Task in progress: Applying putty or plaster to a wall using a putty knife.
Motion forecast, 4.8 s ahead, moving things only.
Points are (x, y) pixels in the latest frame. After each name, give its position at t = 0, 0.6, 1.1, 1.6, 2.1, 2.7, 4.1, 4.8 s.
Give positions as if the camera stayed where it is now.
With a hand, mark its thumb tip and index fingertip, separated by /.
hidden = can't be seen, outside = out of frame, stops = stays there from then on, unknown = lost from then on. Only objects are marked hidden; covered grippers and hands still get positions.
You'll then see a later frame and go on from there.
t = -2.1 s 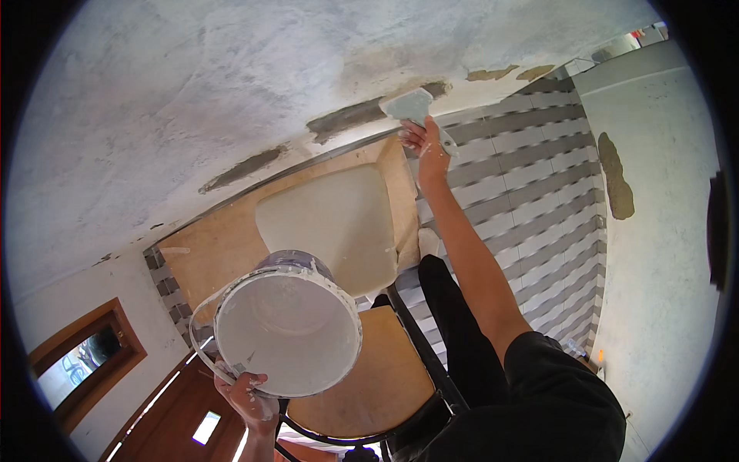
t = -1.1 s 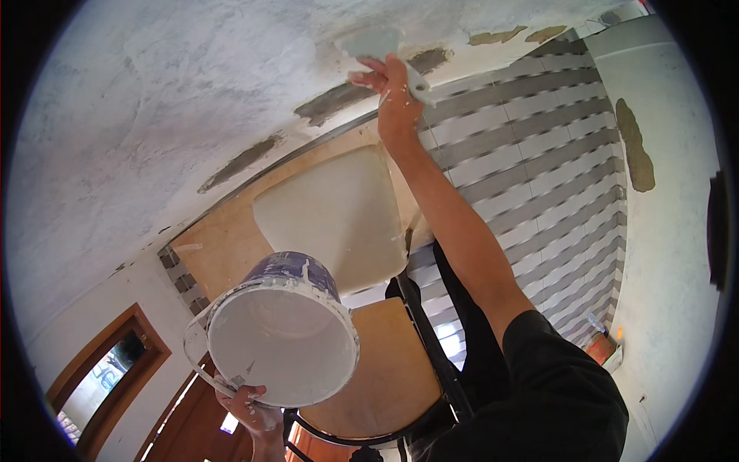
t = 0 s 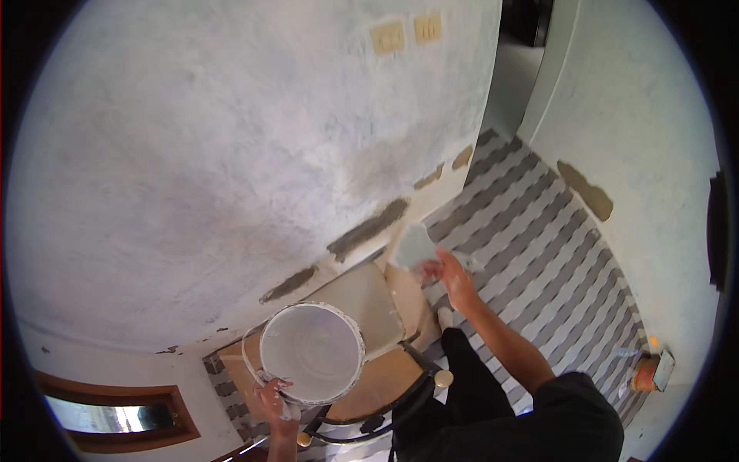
blue and white paint bucket: (312, 352) (323, 414) (253, 427) (197, 403) (194, 391) (239, 360) (213, 352) (217, 328)
wide pale green paintbrush: (425, 251) (504, 325) (419, 242) (339, 140) (338, 153) (281, 325) (232, 366) (258, 172)
left hand: (285, 389)/(283, 383) (282, 455)/(281, 454) outside (171, 444)/(173, 428) (167, 424)/(165, 409) (218, 386)/(213, 387) (199, 368)/(196, 368) (201, 357)/(201, 353)
right hand: (446, 269)/(434, 249) (523, 325)/(509, 322) (429, 245)/(418, 245) (342, 145)/(340, 145) (342, 153)/(338, 155) (291, 314)/(292, 317) (243, 369)/(244, 371) (268, 182)/(263, 178)

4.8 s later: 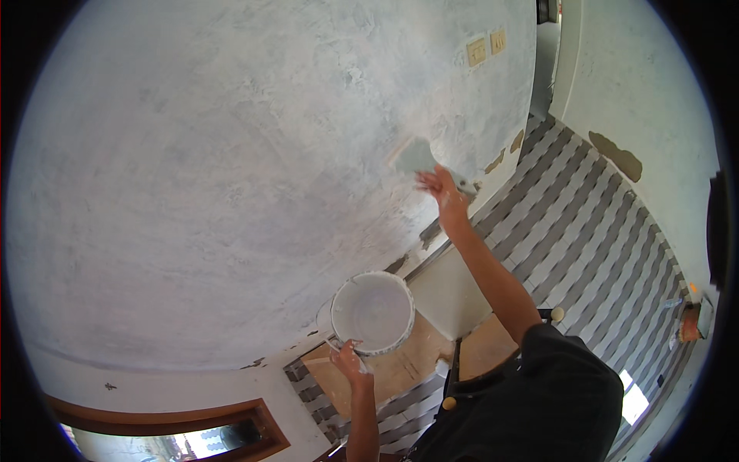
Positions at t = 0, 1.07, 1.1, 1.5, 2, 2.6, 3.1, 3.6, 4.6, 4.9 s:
blue and white paint bucket: (372, 312) (342, 350) (343, 350) (340, 358) (335, 371) (329, 387) (329, 394) (345, 395) (395, 392) (397, 395)
wide pale green paintbrush: (426, 163) (362, 53) (363, 50) (418, 177) (334, 57) (384, 166) (388, 174) (449, 191) (385, 390) (383, 394)
left hand: (356, 345)/(355, 341) (327, 381)/(322, 384) (328, 381)/(323, 384) (326, 386)/(319, 385) (320, 403)/(324, 402) (318, 416)/(314, 415) (316, 424)/(312, 418) (331, 423)/(328, 421) (379, 413)/(370, 409) (381, 415)/(373, 416)
right hand: (441, 169)/(429, 167) (380, 69)/(369, 70) (380, 61)/(369, 62) (422, 169)/(416, 172) (355, 62)/(344, 64) (392, 168)/(388, 171) (396, 172)/(389, 176) (465, 189)/(453, 192) (387, 399)/(395, 391) (386, 395)/(392, 394)

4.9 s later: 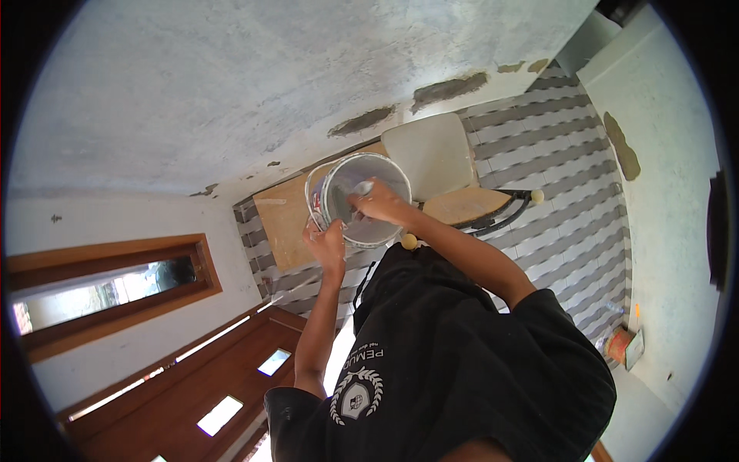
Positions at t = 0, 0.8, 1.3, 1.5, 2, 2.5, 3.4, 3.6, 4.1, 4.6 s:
blue and white paint bucket: (364, 200) (378, 208) (382, 165) (363, 149) (346, 135) (331, 159) (317, 169) stops
wide pale green paintbrush: (348, 199) (417, 198) (352, 177) (356, 155) (381, 118) (418, 97) (412, 73) (409, 74) (419, 56) (409, 92)
left hand: (339, 221)/(329, 221) (352, 230)/(343, 238) (350, 179)/(342, 184) (332, 159)/(329, 159) (321, 146)/(315, 147) (307, 166)/(304, 164) (294, 179)/(295, 175) stops
right hand: (351, 199)/(356, 203) (427, 188)/(422, 198) (359, 188)/(365, 185) (358, 155)/(364, 161) (397, 116)/(393, 121) (427, 101)/(421, 99) (418, 74)/(412, 75) (419, 81)/(413, 79) (429, 59)/(421, 60) (411, 91)/(408, 92)

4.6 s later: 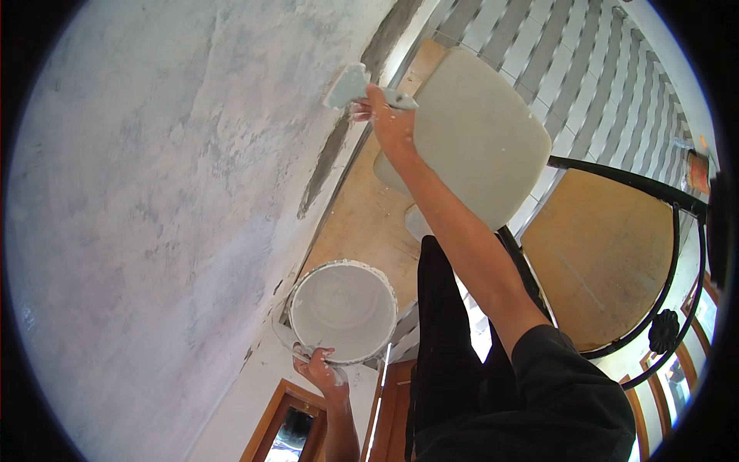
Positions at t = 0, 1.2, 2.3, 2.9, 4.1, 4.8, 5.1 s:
blue and white paint bucket: (343, 312) (350, 280) (340, 271) (332, 286) (331, 311) (336, 300) (339, 295)
wide pale green paintbrush: (361, 90) (347, 263) (372, 254) (327, 159) (250, 216) (292, 139) (301, 108)
left hand: (331, 355)/(328, 350) (345, 315)/(335, 316) (335, 310)/(332, 314) (325, 322)/(319, 319) (325, 334)/(315, 332) (327, 334)/(319, 329) (332, 332)/(326, 331)
right hand: (366, 87)/(360, 90) (351, 275)/(354, 261) (392, 245)/(391, 250) (348, 165)/(337, 163) (254, 223)/(251, 217) (294, 135)/(292, 155) (313, 115)/(300, 117)

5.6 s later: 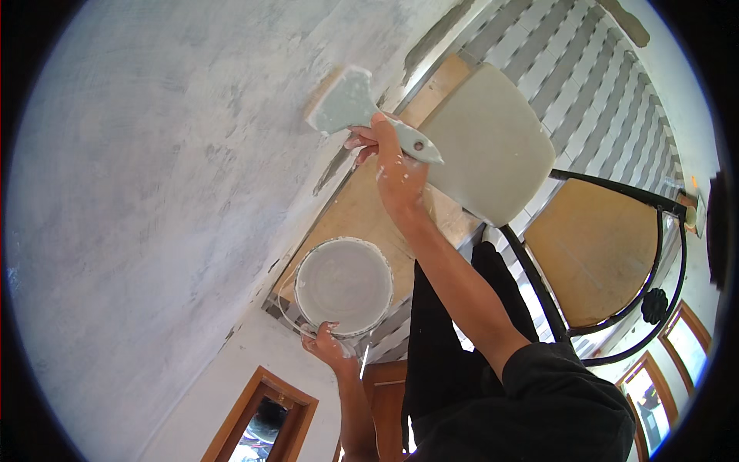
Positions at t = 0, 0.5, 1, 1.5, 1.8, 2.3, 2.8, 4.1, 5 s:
blue and white paint bucket: (344, 288) (346, 287) (358, 341) (422, 380) (440, 390) (436, 400) (434, 398) (447, 410) outside
wide pale green paintbrush: (363, 112) (348, 110) (298, 170) (484, 423) (515, 413) (520, 413) (520, 419) (511, 426) (373, 458)
left hand: (331, 326)/(322, 321) (331, 325)/(325, 327) (341, 375)/(336, 377) (393, 397)/(386, 400) (411, 409)/(407, 412) (405, 420)/(397, 424) (401, 420)/(393, 417) (418, 427)/(407, 418) outside
right hand: (375, 118)/(362, 117) (367, 120)/(354, 118) (318, 174)/(307, 181) (513, 417)/(502, 410) (538, 409)/(525, 403) (539, 411)/(524, 404) (540, 417)/(523, 412) (532, 429)/(524, 415) outside/(382, 451)

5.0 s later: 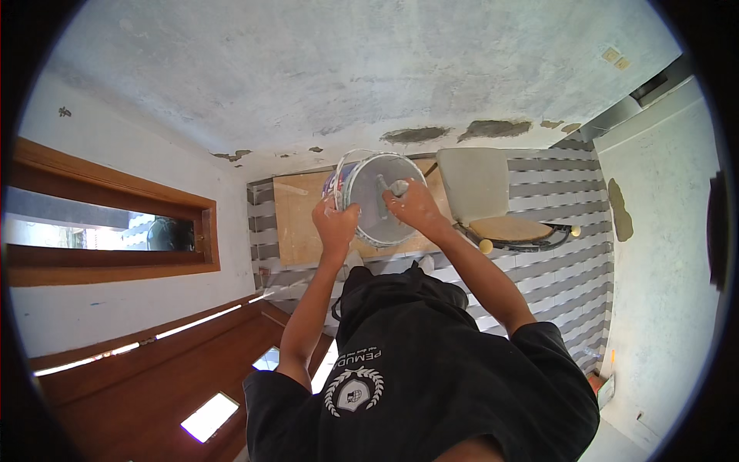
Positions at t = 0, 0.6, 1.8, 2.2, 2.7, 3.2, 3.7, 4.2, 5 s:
blue and white paint bucket: (379, 200) (305, 179) (266, 49) (263, 4) (263, 10) (262, 7) (260, 21) stops
wide pale green paintbrush: (390, 192) (316, 173) outside outside outside hidden hidden hidden hidden
left hand: (352, 205)/(347, 203) (276, 189)/(273, 187) (209, 57)/(211, 62) (204, 12)/(209, 12) (206, 18)/(210, 19) (204, 15)/(207, 16) (205, 31)/(208, 34) (202, 33)/(208, 37) (198, 42)/(204, 45)
right hand: (386, 194)/(395, 196) (323, 170)/(325, 177) outside outside outside unknown

